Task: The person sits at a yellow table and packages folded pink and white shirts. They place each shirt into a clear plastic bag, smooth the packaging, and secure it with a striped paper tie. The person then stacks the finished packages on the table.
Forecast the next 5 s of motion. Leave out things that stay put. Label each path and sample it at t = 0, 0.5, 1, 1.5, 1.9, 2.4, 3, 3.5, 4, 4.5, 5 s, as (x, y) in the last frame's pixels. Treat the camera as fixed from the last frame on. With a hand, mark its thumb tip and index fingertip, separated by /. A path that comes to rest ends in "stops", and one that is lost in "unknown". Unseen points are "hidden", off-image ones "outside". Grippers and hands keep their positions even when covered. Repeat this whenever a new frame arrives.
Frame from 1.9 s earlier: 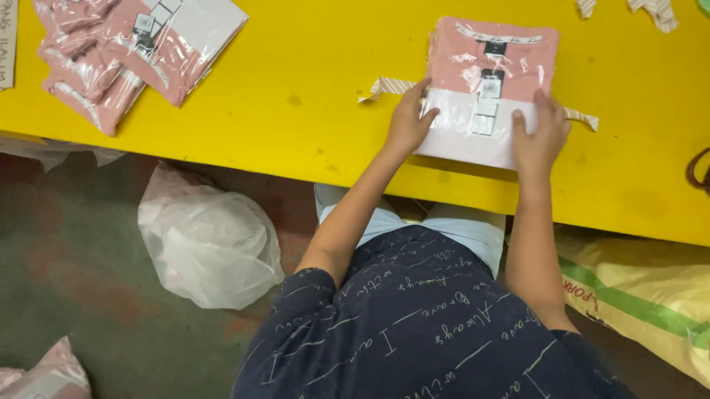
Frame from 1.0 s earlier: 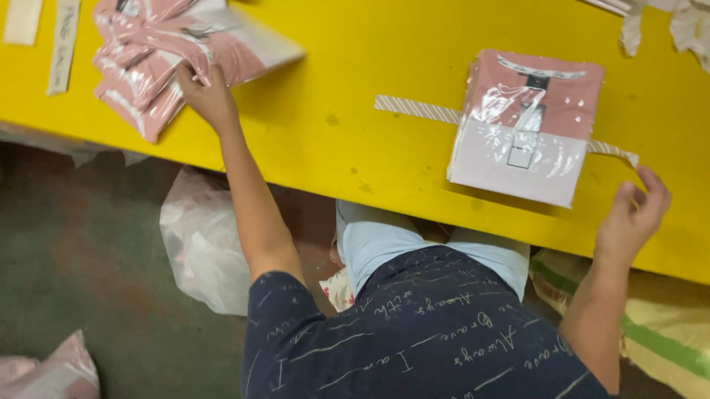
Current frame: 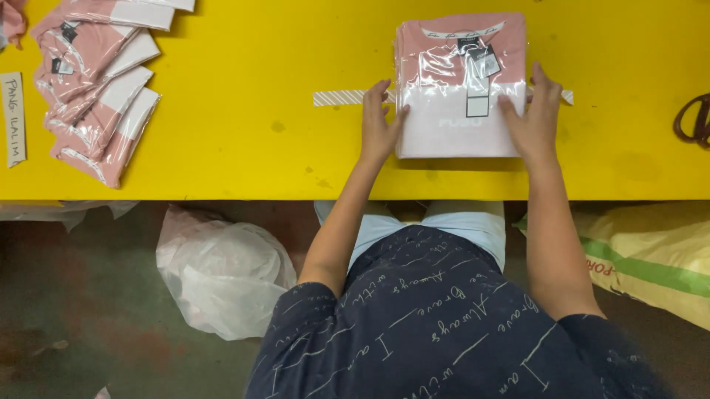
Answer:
bagged pink and white shirt: (461, 86) (464, 85) (464, 78) (519, 73) (480, 89) (491, 87) (492, 85) (501, 76) (459, 94) stops
left hand: (406, 108)/(388, 81) (422, 155)/(404, 95) (425, 106)/(392, 70) (447, 105)/(482, 87) (455, 123)/(462, 89) (470, 90)/(471, 56) (492, 72)/(498, 21) (478, 99)/(475, 95) (423, 142)/(456, 103) (430, 141)/(464, 107) (432, 139)/(463, 106)
right hand: (503, 100)/(537, 65) (484, 156)/(515, 96) (525, 43)/(549, 20) (519, 77)/(539, 63) (498, 142)/(497, 135) (546, 127)/(564, 117) (605, 120)/(615, 104) (580, 108)/(577, 100) (505, 146)/(507, 135) (483, 123)/(491, 108) (479, 118)/(538, 78)

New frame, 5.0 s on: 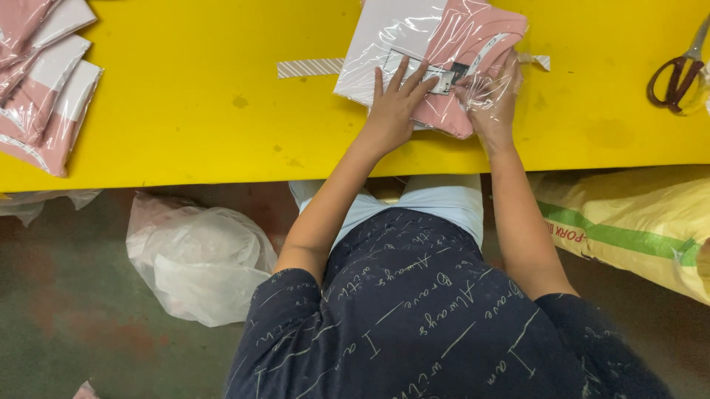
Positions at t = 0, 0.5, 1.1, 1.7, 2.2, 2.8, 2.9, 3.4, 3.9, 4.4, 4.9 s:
bagged pink and white shirt: (427, 61) (423, 57) (407, 45) (428, 47) (424, 56) (435, 48) (437, 47) (441, 47) (441, 37) (437, 43) (425, 56)
left hand: (405, 115)/(436, 79) (398, 106)/(430, 77) (377, 93)/(346, 94) (371, 106)/(394, 81) (379, 137)/(399, 129) (373, 75)/(379, 89) (375, 75)/(379, 83) (382, 69)/(371, 62) (377, 68)/(392, 58) outside (374, 86)/(358, 73)
right hand: (453, 91)/(512, 46) (603, 139)/(635, 129) (485, 48)/(479, 42) (483, 72)/(488, 56) (487, 125)/(465, 114) (506, 76)/(495, 89) (506, 75)/(496, 87) (499, 76)/(502, 75) (497, 56)/(482, 50) outside/(517, 16) (478, 91)/(493, 75)

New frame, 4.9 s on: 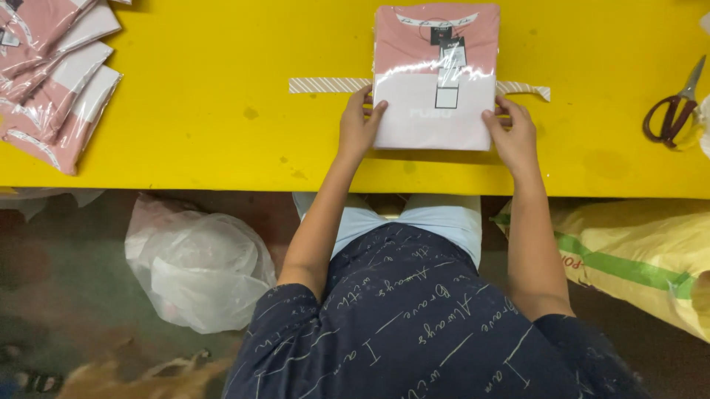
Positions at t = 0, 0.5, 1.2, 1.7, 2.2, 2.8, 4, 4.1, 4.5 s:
bagged pink and white shirt: (435, 76) (437, 77) (439, 80) (454, 72) (438, 75) (444, 75) stops
left hand: (385, 102)/(370, 88) (384, 97)/(374, 81) (385, 95)/(375, 80) (405, 71)/(397, 59) (390, 76)/(385, 73) (397, 73)/(391, 71) (395, 72)/(390, 71) (394, 74)/(389, 71) (396, 72)/(390, 62)
right hand: (485, 112)/(499, 97) (523, 107)/(573, 84) (520, 126)/(529, 92) (505, 75)/(503, 84) (479, 93)/(487, 80) (489, 81)/(495, 81) (484, 83)/(492, 72) (482, 84)/(490, 73) (483, 79)/(495, 67)

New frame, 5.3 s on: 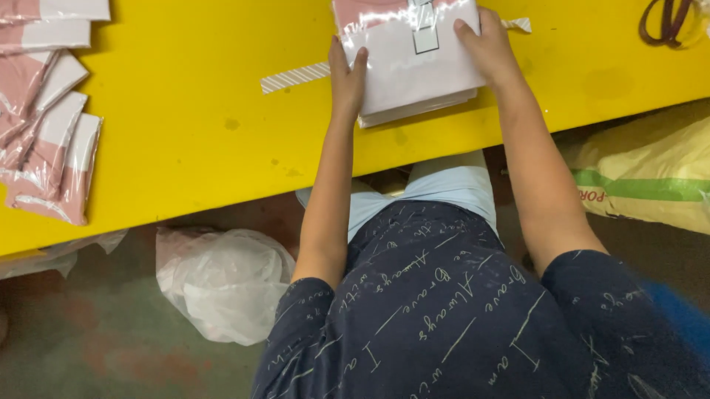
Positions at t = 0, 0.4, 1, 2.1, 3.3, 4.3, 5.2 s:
left hand: (361, 50)/(333, 35) (363, 97)/(323, 71) (369, 120)/(340, 72) (366, 124)/(345, 69) (370, 124)/(350, 97) (362, 120)/(351, 122) (362, 121)/(352, 119)
right hand: (460, 20)/(466, 9) (459, 75)/(490, 22) (452, 103)/(470, 35) (455, 103)/(471, 28) (441, 107)/(464, 88) (450, 101)/(459, 95) (451, 103)/(463, 84)

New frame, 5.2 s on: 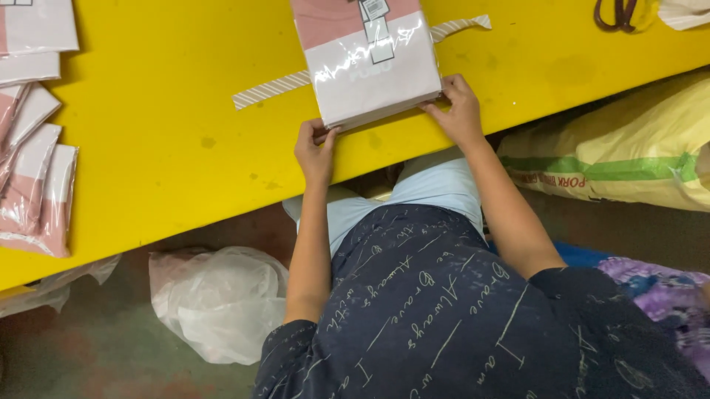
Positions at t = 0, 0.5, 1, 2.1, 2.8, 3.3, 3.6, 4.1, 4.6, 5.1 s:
bagged pink and white shirt: (366, 47) (369, 57) (374, 70) (373, 67) (367, 49) (364, 41) (358, 36) (358, 32) (359, 38) (360, 43)
left hand: (336, 128)/(326, 127) (334, 126)/(325, 129) (345, 133)/(326, 131) (338, 128)/(326, 131) (344, 124)/(325, 131) (340, 24)/outside (350, 33)/outside (352, 29)/outside (351, 33)/outside (350, 36)/(329, 6)
right hand: (421, 103)/(430, 84) (417, 104)/(428, 96) (419, 102)/(429, 93) (413, 106)/(431, 83) (453, 75)/(447, 51) (369, 11)/outside (362, 21)/outside stops

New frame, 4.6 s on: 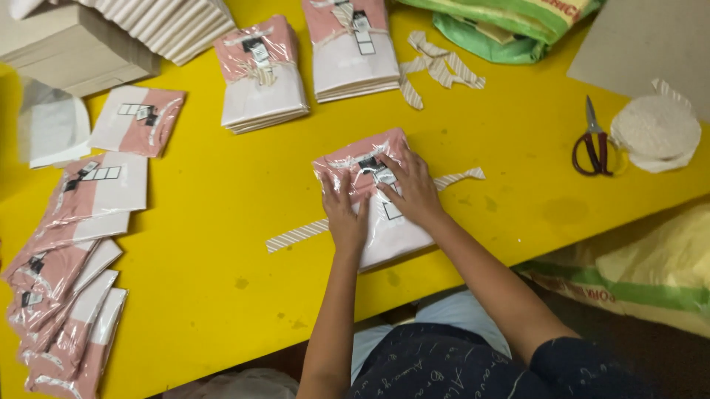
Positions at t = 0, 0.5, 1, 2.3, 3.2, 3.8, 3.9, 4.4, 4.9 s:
bagged pink and white shirt: (375, 196) (376, 200) (378, 200) (376, 196) (378, 196) (384, 191) (386, 198) (384, 211) (382, 213)
left hand: (368, 192)/(347, 170) (367, 194)/(350, 174) (364, 196)/(349, 176) (375, 191)/(369, 170) (375, 192)/(366, 182) (345, 212)/(327, 204) (352, 217)/(338, 204) (364, 229)/(331, 217) (369, 261)/(329, 224)
right hand: (377, 184)/(378, 153) (378, 184)/(379, 156) (376, 186)/(380, 163) (378, 184)/(371, 163) (383, 187)/(380, 171) (428, 181)/(435, 165) (422, 192)/(419, 181) (407, 219)/(408, 188) (434, 244)/(421, 188)

